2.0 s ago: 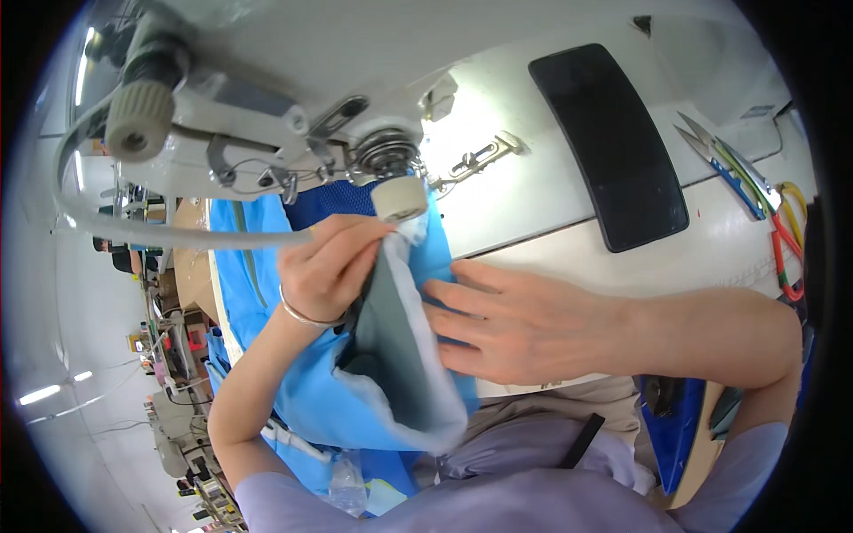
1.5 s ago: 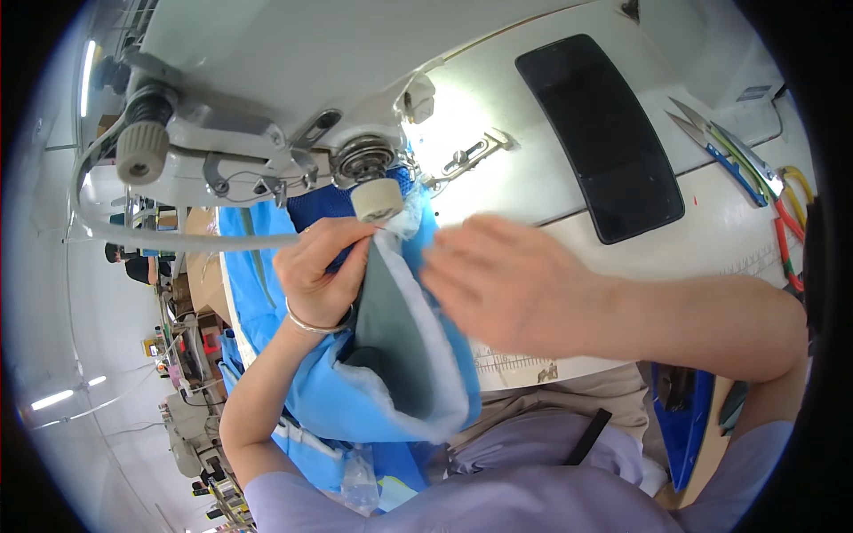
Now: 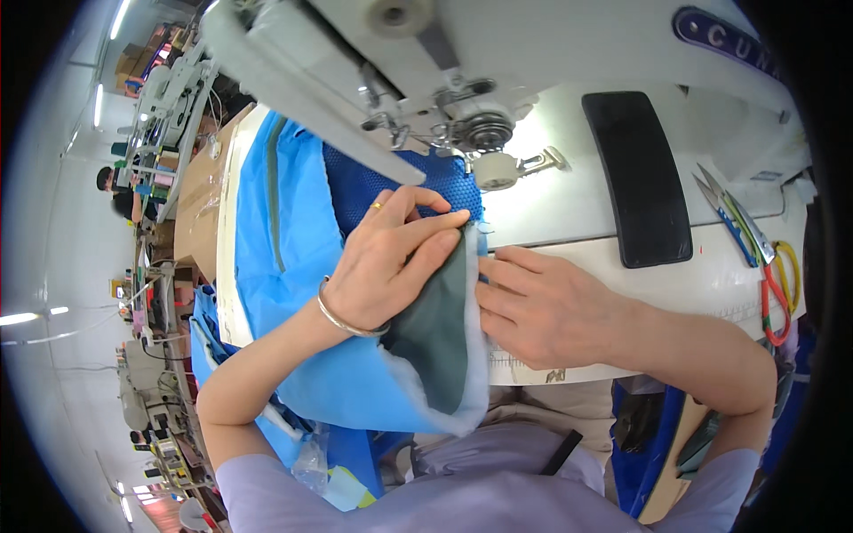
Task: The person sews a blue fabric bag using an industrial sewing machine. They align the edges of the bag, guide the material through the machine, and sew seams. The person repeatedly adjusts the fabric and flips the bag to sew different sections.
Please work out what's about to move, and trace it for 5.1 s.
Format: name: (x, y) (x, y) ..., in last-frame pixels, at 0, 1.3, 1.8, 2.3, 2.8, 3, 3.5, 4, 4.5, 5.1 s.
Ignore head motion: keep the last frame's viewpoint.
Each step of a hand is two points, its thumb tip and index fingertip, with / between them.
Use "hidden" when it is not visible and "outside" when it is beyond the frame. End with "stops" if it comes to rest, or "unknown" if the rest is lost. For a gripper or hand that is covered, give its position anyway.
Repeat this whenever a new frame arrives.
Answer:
blue fabric bag: (313, 266) (335, 236) (336, 245) (325, 234) (334, 238) (334, 232) (333, 230) (337, 227) (337, 244) (201, 344)
left hand: (443, 244)/(459, 212) (457, 225)/(459, 202) (467, 241)/(454, 217) (452, 223)/(446, 213) (470, 240)/(472, 213) (470, 231)/(468, 212) (444, 206)/(458, 186) (454, 214)/(473, 188) (246, 251)/(249, 254) (124, 431)/(116, 397)
right hand: (499, 327)/(496, 307) (512, 316)/(497, 281) (522, 250)/(493, 210) (502, 286)/(483, 236) (496, 315)/(489, 254) (495, 313)/(488, 248) (490, 306)/(481, 242) (499, 305)/(488, 240) (499, 279)/(476, 228) (381, 417)/(379, 330)

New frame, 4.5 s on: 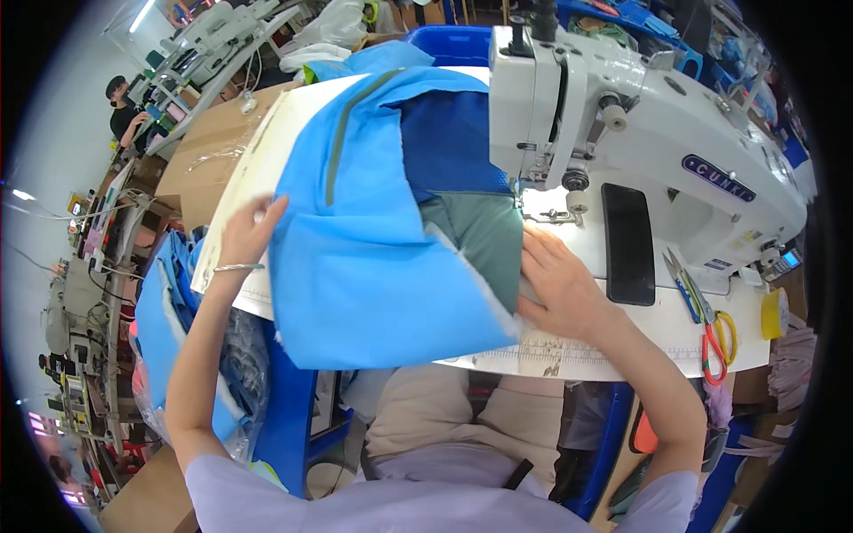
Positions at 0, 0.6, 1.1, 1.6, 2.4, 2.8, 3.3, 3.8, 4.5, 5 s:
blue fabric bag: (386, 227) (291, 241) (384, 270) (398, 271) (416, 291) (424, 258) (389, 316) (419, 238) (412, 236) (413, 261)
left hand: (284, 200)/(276, 207) (73, 326)/(89, 277) (234, 307)/(225, 268) (474, 149)/(454, 147) (496, 231)/(515, 246) (466, 342)/(469, 332) (492, 285)/(503, 281) (471, 298)/(501, 288) (481, 289)/(511, 280) (360, 151)/(371, 149)
right hand: (514, 296)/(511, 251) (428, 373)/(437, 298) (455, 411)/(467, 375) (410, 423)/(422, 426) (408, 454)/(424, 431) (415, 455)/(429, 438) (419, 448)/(431, 450) (429, 445)/(435, 448) (444, 430)/(440, 423) (493, 408)/(506, 412)

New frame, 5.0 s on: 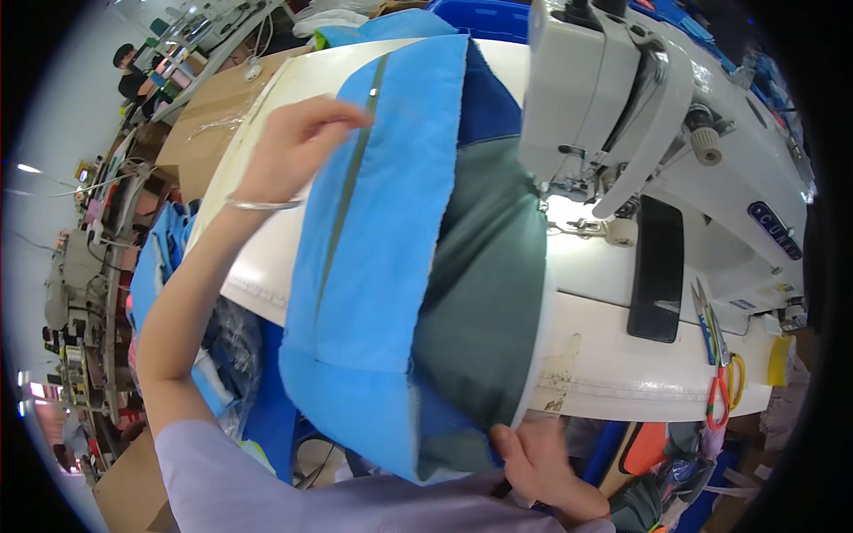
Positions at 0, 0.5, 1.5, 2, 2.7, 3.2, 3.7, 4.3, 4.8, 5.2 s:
blue fabric bag: (407, 260) (393, 258) (370, 349) (376, 270) (380, 322) (390, 316) (394, 294) (381, 323) (396, 265) (401, 264)
left hand: (350, 131)/(364, 128) (312, 323)/(347, 343) (240, 25)/(308, 21) (330, 141)/(329, 133) (424, 263)/(495, 236) (506, 245)/(518, 254) (444, 403)/(457, 404) (492, 302)/(501, 300) (458, 333)/(501, 326) (469, 341)/(511, 330)
right hand: (481, 433)/(495, 436) (361, 427)/(380, 395) (379, 532)/(372, 531) (379, 520)/(360, 519) (379, 426)/(384, 409) (375, 473)/(396, 480) (392, 476)/(405, 480) (399, 477)/(399, 476) (410, 463)/(404, 454) (421, 474)/(413, 469)

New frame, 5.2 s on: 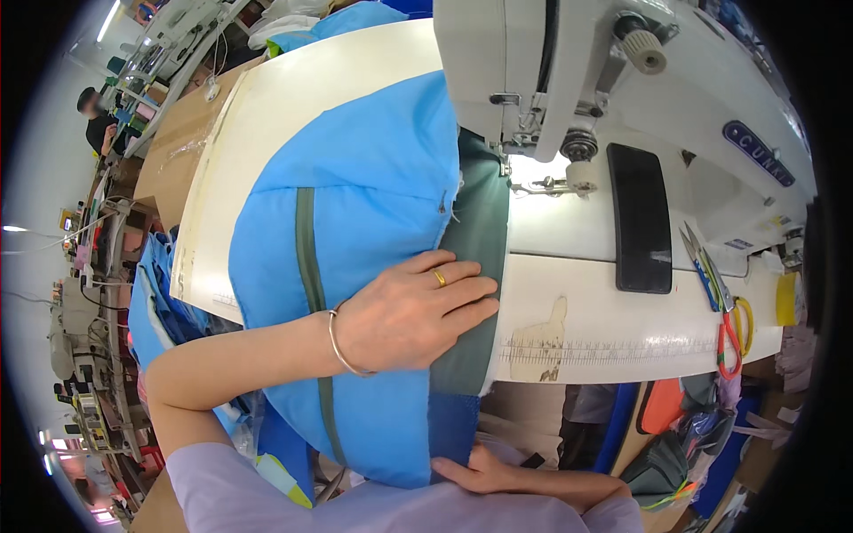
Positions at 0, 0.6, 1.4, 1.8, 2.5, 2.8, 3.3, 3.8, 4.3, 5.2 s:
blue fabric bag: (373, 253) (379, 301) (385, 234) (383, 249) (380, 243) (381, 219) (391, 266) (380, 267) stops
left hand: (452, 321)/(492, 304) (462, 241)/(499, 233) (457, 311)/(474, 313) (473, 313)/(503, 317) (442, 321)/(487, 305) (453, 296)/(491, 285) (466, 222)/(490, 214) (396, 438)/(385, 431) (399, 361)/(450, 336) (411, 360)/(443, 350)
right hand: (429, 463)/(421, 459) (433, 425)/(424, 424) (423, 446)/(417, 434) (422, 442)/(418, 432) (426, 448)/(424, 435) (429, 437)/(425, 417) (425, 409)/(424, 396) (428, 417)/(442, 413) (427, 407)/(420, 387) (422, 413)/(420, 397)

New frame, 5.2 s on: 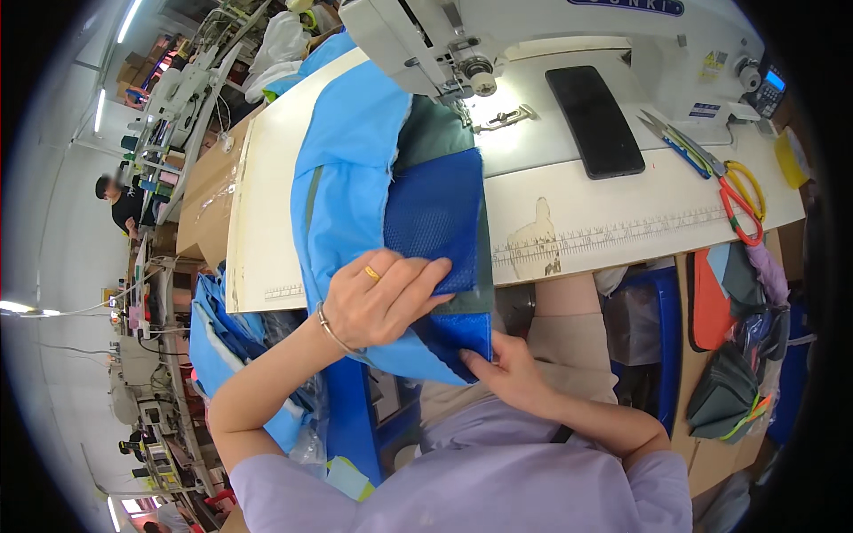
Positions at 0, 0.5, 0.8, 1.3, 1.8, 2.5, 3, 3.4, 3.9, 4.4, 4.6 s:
blue fabric bag: (386, 220) (386, 222) (386, 218) (382, 237) (391, 239) (372, 190) (369, 174) (366, 171) (382, 192) stops
left hand: (430, 290)/(445, 262) (456, 329)/(457, 312) (459, 332)/(458, 318) (437, 165)/(465, 157) (441, 191)/(461, 189) (442, 224)/(467, 179) (441, 189)/(466, 155) (436, 182)/(463, 152) (453, 252)/(473, 215) (429, 251)/(458, 222) (441, 260)/(471, 230)
right hand: (462, 356)/(458, 343) (483, 351)/(479, 331) (492, 314)/(478, 289) (441, 325)/(442, 287) (454, 330)/(464, 303) (495, 324)/(480, 303) (503, 295)/(478, 274) (504, 287)/(478, 264) (495, 323)/(481, 301) (495, 331)/(482, 313) (495, 334)/(483, 311)

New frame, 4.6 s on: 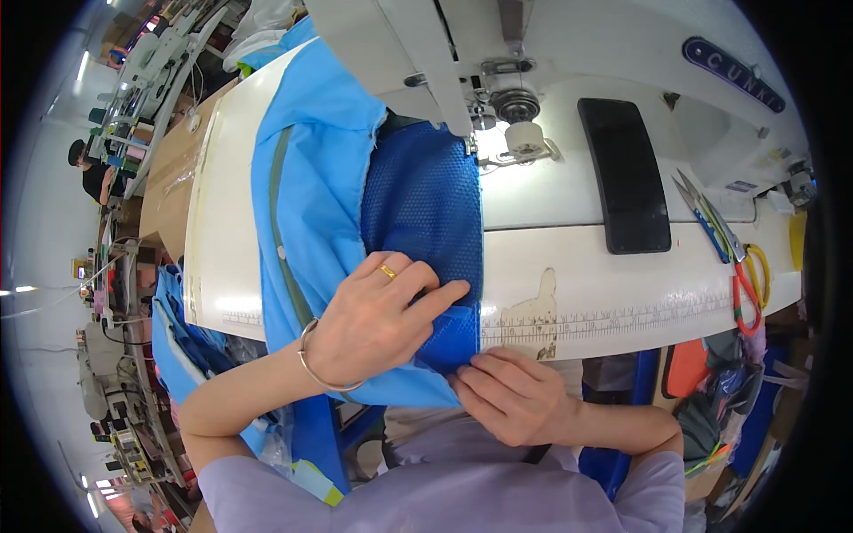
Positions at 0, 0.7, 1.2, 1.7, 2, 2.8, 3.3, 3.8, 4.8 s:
blue fabric bag: (363, 227) (360, 215) (368, 213) (370, 213) (360, 223) (360, 218) (363, 187) (363, 183) (338, 146)
left hand: (420, 315)/(459, 288) (371, 276)/(387, 242) (358, 273)/(374, 229) (417, 274)/(453, 231) (424, 283)/(450, 239) (435, 314)/(459, 285) (431, 265)/(454, 240) (437, 259)/(464, 236) (443, 202)/(444, 187)
right hand: (472, 399)/(461, 377) (469, 399)/(460, 377) (461, 407)/(453, 382) (418, 424)/(418, 387) (457, 371)/(455, 338) (492, 360)/(480, 335) (488, 342)/(478, 310) (497, 333)/(481, 300) (485, 284)/(470, 254)

